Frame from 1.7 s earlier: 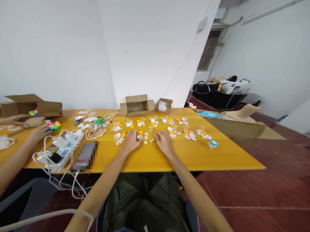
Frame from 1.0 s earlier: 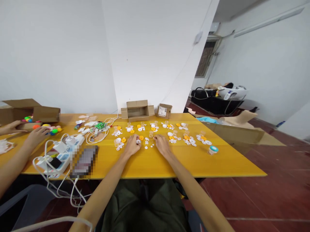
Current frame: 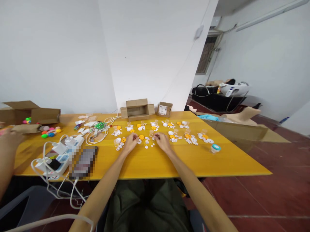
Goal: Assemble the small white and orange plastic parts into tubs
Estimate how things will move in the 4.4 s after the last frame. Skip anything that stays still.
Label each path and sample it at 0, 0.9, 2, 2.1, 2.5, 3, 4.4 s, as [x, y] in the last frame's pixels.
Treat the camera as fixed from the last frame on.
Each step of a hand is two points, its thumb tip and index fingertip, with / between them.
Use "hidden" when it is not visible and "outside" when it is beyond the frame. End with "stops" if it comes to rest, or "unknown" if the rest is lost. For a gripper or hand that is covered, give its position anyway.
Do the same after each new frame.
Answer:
white round plastic disc: [139, 141] [139, 142] [147, 147] stops
left hand: [137, 139]/[138, 138] [139, 143]/[140, 142] [147, 149]/[149, 148] [147, 150]/[149, 147] [146, 147]/[147, 148] stops
right hand: [153, 137]/[152, 138] [155, 138]/[152, 139] [156, 138]/[153, 140] [156, 138]/[153, 141] [155, 138]/[153, 140] [151, 145]/[151, 147] [152, 144]/[151, 148]

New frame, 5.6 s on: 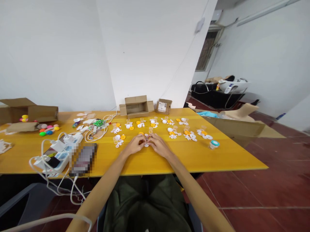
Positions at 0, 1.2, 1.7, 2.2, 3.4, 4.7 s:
right hand: [148, 142]/[145, 145] [152, 140]/[148, 141] [155, 140]/[151, 141] [154, 140]/[152, 141] [153, 139]/[151, 142] [148, 143]/[147, 146]

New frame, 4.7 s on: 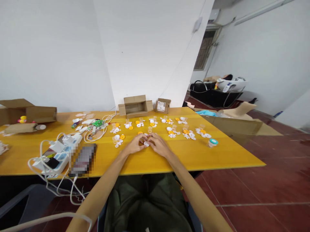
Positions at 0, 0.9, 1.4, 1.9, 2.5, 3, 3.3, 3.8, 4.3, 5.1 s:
right hand: [147, 142]/[146, 145] [147, 143]/[146, 145] [148, 142]/[146, 145] [154, 136]/[150, 137] [153, 138]/[150, 139] stops

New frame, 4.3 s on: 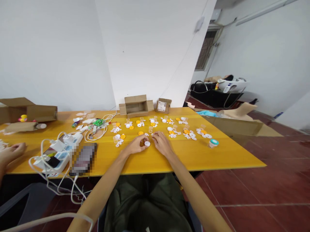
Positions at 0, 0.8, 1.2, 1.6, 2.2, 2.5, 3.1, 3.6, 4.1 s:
left hand: [147, 146]/[148, 143] [145, 143]/[146, 140] [141, 142]/[148, 140] [139, 141]/[144, 139] [147, 146]/[146, 144] stops
right hand: [153, 138]/[149, 139] [153, 139]/[149, 139] [154, 140]/[149, 140] [154, 139]/[149, 138] [154, 140]/[149, 139] [154, 140]/[149, 139] [148, 142]/[146, 143] [148, 142]/[147, 144] [153, 139]/[150, 139]

